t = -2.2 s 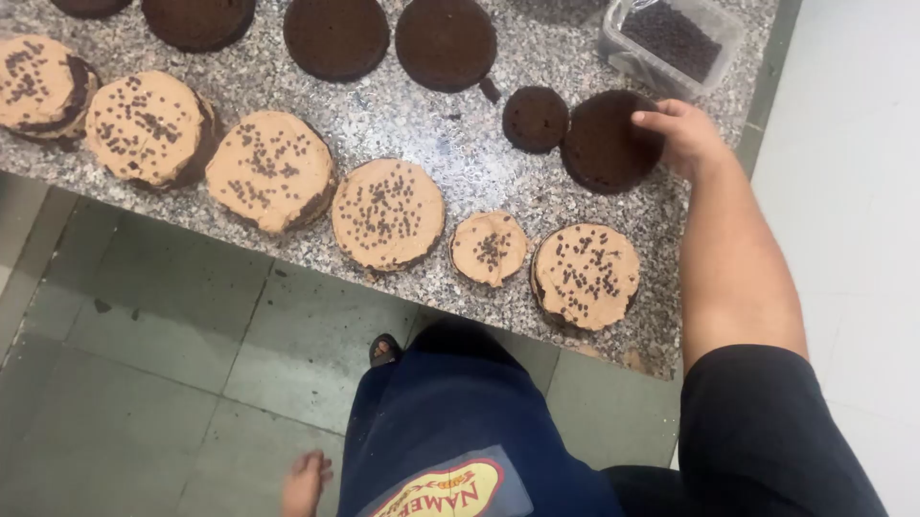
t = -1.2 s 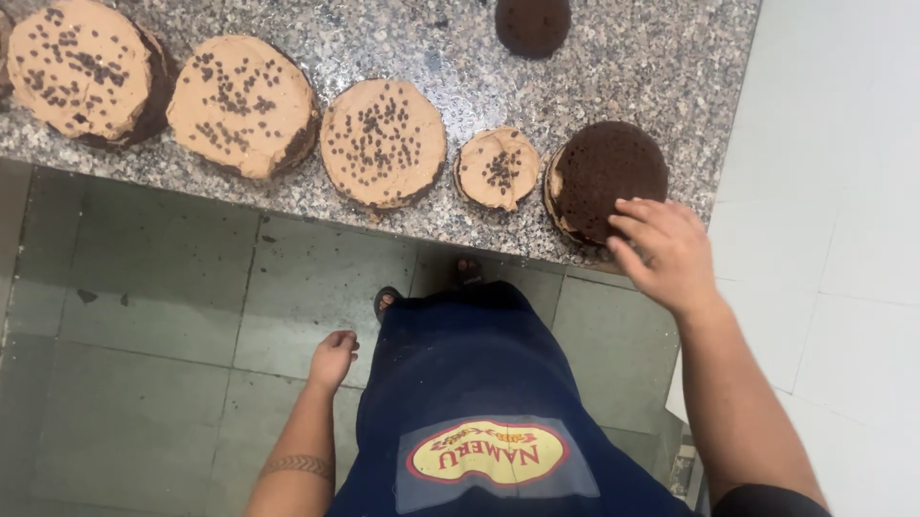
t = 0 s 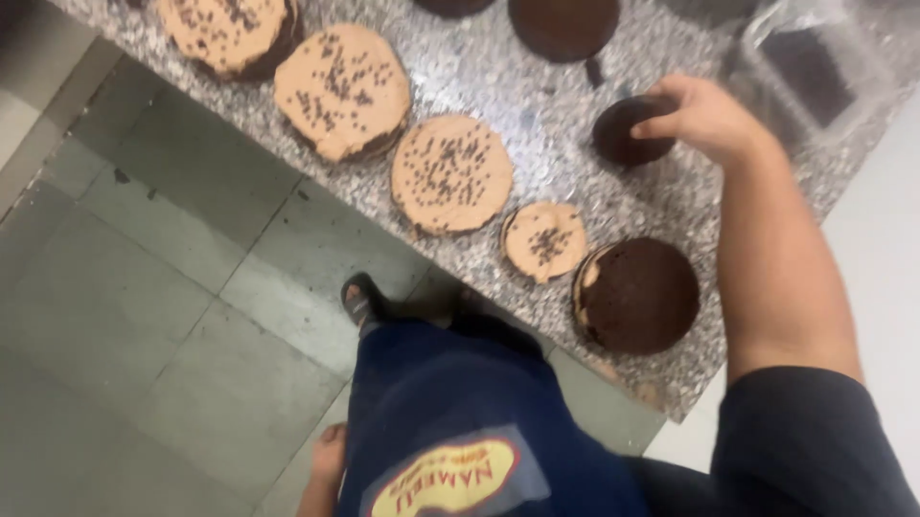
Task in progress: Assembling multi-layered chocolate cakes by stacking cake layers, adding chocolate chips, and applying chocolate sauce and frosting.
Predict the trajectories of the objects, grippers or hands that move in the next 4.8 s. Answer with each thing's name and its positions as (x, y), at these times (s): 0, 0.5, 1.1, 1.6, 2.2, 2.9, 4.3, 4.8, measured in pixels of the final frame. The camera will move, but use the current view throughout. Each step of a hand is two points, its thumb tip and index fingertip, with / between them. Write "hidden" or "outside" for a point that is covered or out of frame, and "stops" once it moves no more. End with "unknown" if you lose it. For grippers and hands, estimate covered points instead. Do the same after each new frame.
small chocolate cake layer: (634, 131) (622, 258) (651, 273) (570, 401) stops
chocolate cake layer: (563, 20) (563, 20) (563, 20) (655, 131) (571, 180) (493, 308) (506, 367) (506, 367)
chocolate cake layer: (454, 6) (454, 6) (454, 6) (454, 6) (454, 6) (454, 6) (454, 6) (443, 238)
left hand: (342, 416)/(347, 416) (338, 350)/(344, 347) (327, 354)/(332, 355) (316, 371)/(322, 370) (270, 356)/(276, 355) (240, 343)/(245, 344) (251, 455)/(261, 452) (250, 411)/(255, 407)
right hand: (640, 135)/(645, 108) (625, 305)/(622, 285) (646, 278)/(676, 233) (683, 119)/(733, 81) (616, 181)/(626, 142) (542, 326)/(543, 303) (447, 96)/(488, 46) (520, 187)/(532, 160)

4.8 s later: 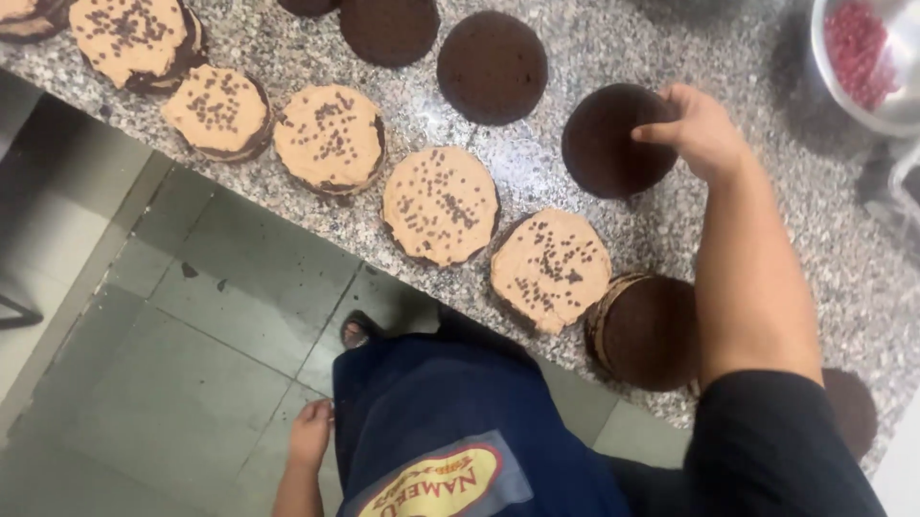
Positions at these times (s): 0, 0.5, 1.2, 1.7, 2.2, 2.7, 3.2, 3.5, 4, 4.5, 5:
chocolate cake layer: (620, 139) (623, 189) (615, 211) (595, 254) stops
chocolate cake layer: (492, 68) (492, 68) (492, 68) (559, 59) (480, 35) (420, 147) (449, 185) (401, 159) stops
chocolate cake layer: (388, 23) (388, 23) (388, 23) (388, 23) (388, 23) (388, 23) (388, 23) (388, 23) (395, 69) (310, 123) (272, 127)
left hand: (329, 401)/(331, 399) (317, 352)/(323, 350) (297, 321)/(304, 320) (303, 337)/(306, 339) (258, 303)/(265, 305) (261, 293)/(263, 296) (236, 323)/(244, 324) (233, 353)/(240, 355) (172, 335)/(180, 336) (142, 297)/(146, 301) (122, 300)/(133, 309)
right hand: (639, 132)/(644, 110) (631, 241)/(628, 220) (592, 210)/(624, 169) (582, 93)/(617, 57) (567, 144)/(552, 110) (468, 230)/(481, 197) (451, 216)/(465, 169) (454, 125)/(485, 71) (408, 77)/(418, 55) (336, 185)/(335, 151) (312, 111)/(327, 67)

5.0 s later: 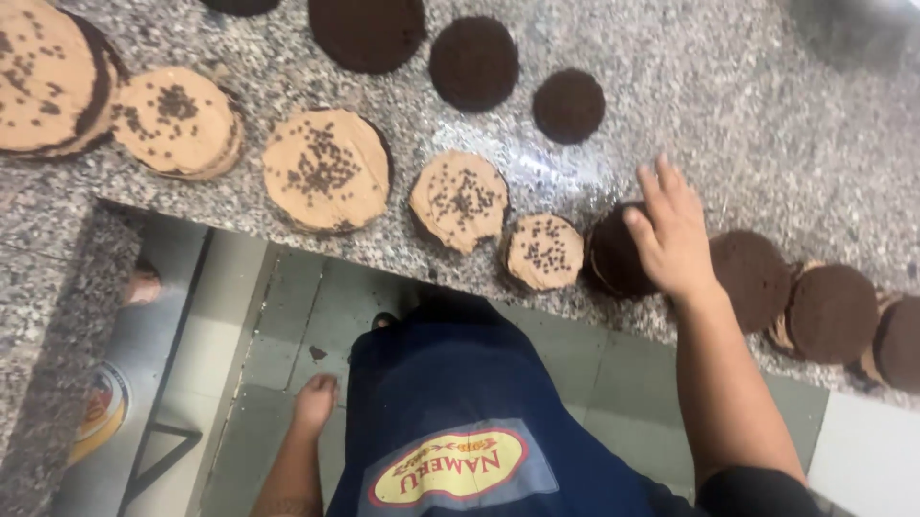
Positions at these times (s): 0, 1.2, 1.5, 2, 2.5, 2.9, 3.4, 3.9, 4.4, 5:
chocolate cake layer: (631, 250) (601, 243) stops
small chocolate cake layer: (568, 105) (576, 224) (569, 228) (546, 241) stops
chocolate cake layer: (473, 63) (473, 63) (473, 63) (473, 63) (504, 72) (478, 184) (416, 213) (364, 190) stops
chocolate cake layer: (367, 24) (367, 24) (367, 24) (367, 24) (367, 24) (367, 24) (367, 24) (367, 24) (376, 19) (290, 175)
left hand: (333, 376)/(339, 381) (364, 337)/(363, 336) (360, 349)/(361, 347) (349, 392)/(357, 391) (338, 394)/(343, 398) (278, 376)/(286, 373) (289, 377)/(298, 379) (298, 359)/(307, 357) (313, 417)/(315, 417) (315, 365)/(323, 365)
right hand: (630, 214)/(645, 167) (591, 280)/(582, 250) (554, 303)/(559, 239) (520, 86)/(541, 29) (516, 70)/(518, 41) (526, 219)/(510, 200) (475, 201)/(485, 153) (480, 155)/(482, 105) (410, 3)/outside (413, 201)/(378, 184)

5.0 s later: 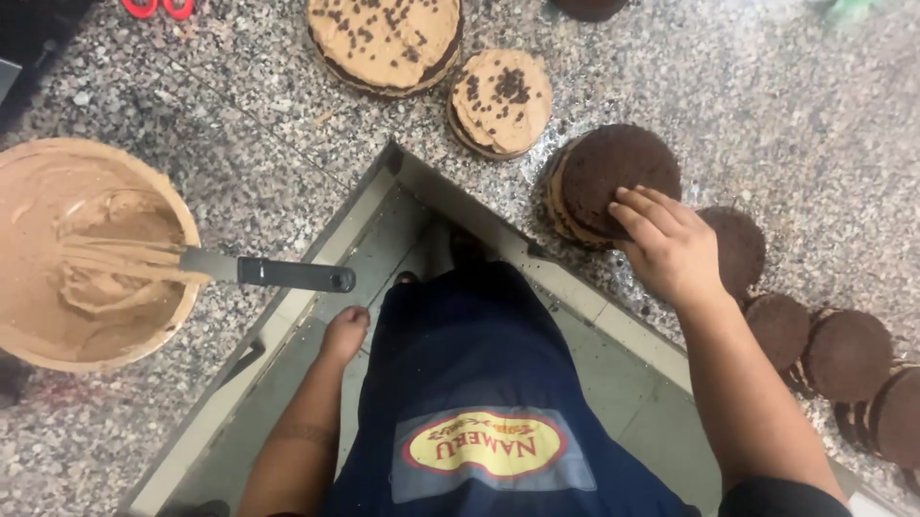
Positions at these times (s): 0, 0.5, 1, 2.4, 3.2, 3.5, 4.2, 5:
small chocolate cake layer: (586, 7) (586, 7) (586, 7) (586, 7) (586, 7) outside outside (542, 90)
left hand: (366, 313)/(370, 315) (358, 333)/(359, 342) (366, 337)/(370, 338) (372, 336)/(371, 335) (378, 335)/(378, 335) (384, 339)/(382, 332) (362, 334)/(367, 337) (347, 340)/(352, 342)
right hand: (629, 234)/(615, 205) (595, 229)/(606, 170) (618, 109)/(604, 99) (596, 74)/(589, 66) (597, 43)/(585, 48) outside (583, 17)/outside (515, 101)/(511, 46)

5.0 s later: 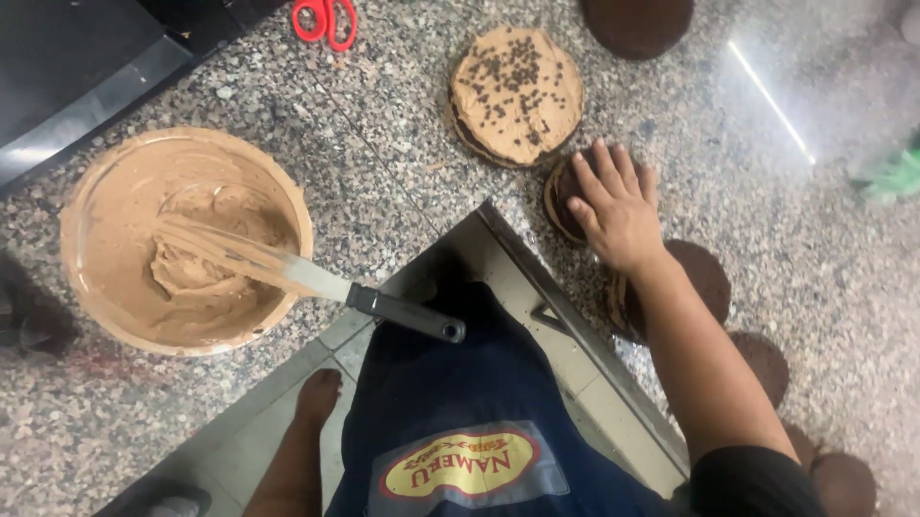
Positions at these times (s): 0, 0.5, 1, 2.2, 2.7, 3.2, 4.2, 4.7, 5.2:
small chocolate cake layer: (594, 195) (582, 164) stops
large chocolate cake layer: (637, 17) (637, 17) outside (531, 67) (531, 64) (532, 58) (513, 33) stops
black-handled icing spatula: (309, 277) (309, 277) (309, 277) (309, 277) (309, 277) (309, 277) (309, 277) (309, 277) (343, 198)
left hand: (337, 374)/(341, 377) (358, 354)/(361, 346) (354, 355)/(358, 350) (362, 372)/(363, 369) (363, 365)/(362, 360) (348, 386)/(350, 381) (359, 419)/(362, 414) (270, 378)/(284, 347) (220, 293)/(215, 261)
right hand: (572, 200)/(578, 155) (679, 24)/outside outside (528, 77)/(524, 25) (486, 95)/(498, 33) (477, 44)/outside (481, 71)/(508, 6) (428, 234)/(394, 146) (444, 241)/(430, 189)

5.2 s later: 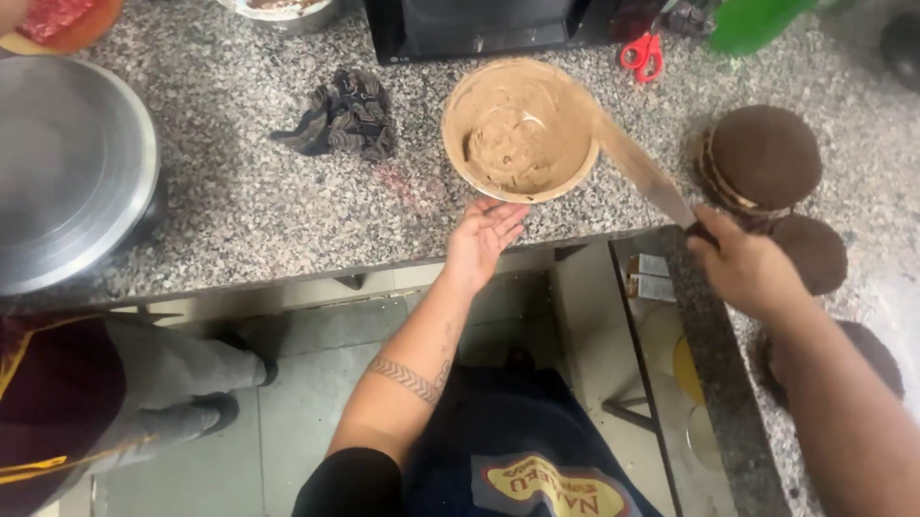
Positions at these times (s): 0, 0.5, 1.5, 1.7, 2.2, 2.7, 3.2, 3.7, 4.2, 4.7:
black-handled icing spatula: (654, 182) (556, 211) (670, 264) (622, 291) (564, 213) (564, 290) (583, 276) (537, 380) outside outside
left hand: (491, 221)/(495, 202) (459, 210)/(462, 191) (435, 184)/(470, 194) (433, 189)/(473, 200) (454, 201)/(501, 208) (455, 199)/(494, 210) (458, 186)/(502, 198) (430, 178)/(482, 180) (453, 417)/(439, 418) outside
right hand: (691, 244)/(690, 210) (600, 292)/(595, 252) (718, 361)/(723, 320) (697, 394)/(697, 354) (582, 298)/(585, 261) (597, 373)/(599, 330) (602, 368)/(613, 341) (553, 477)/(566, 434) outside outside

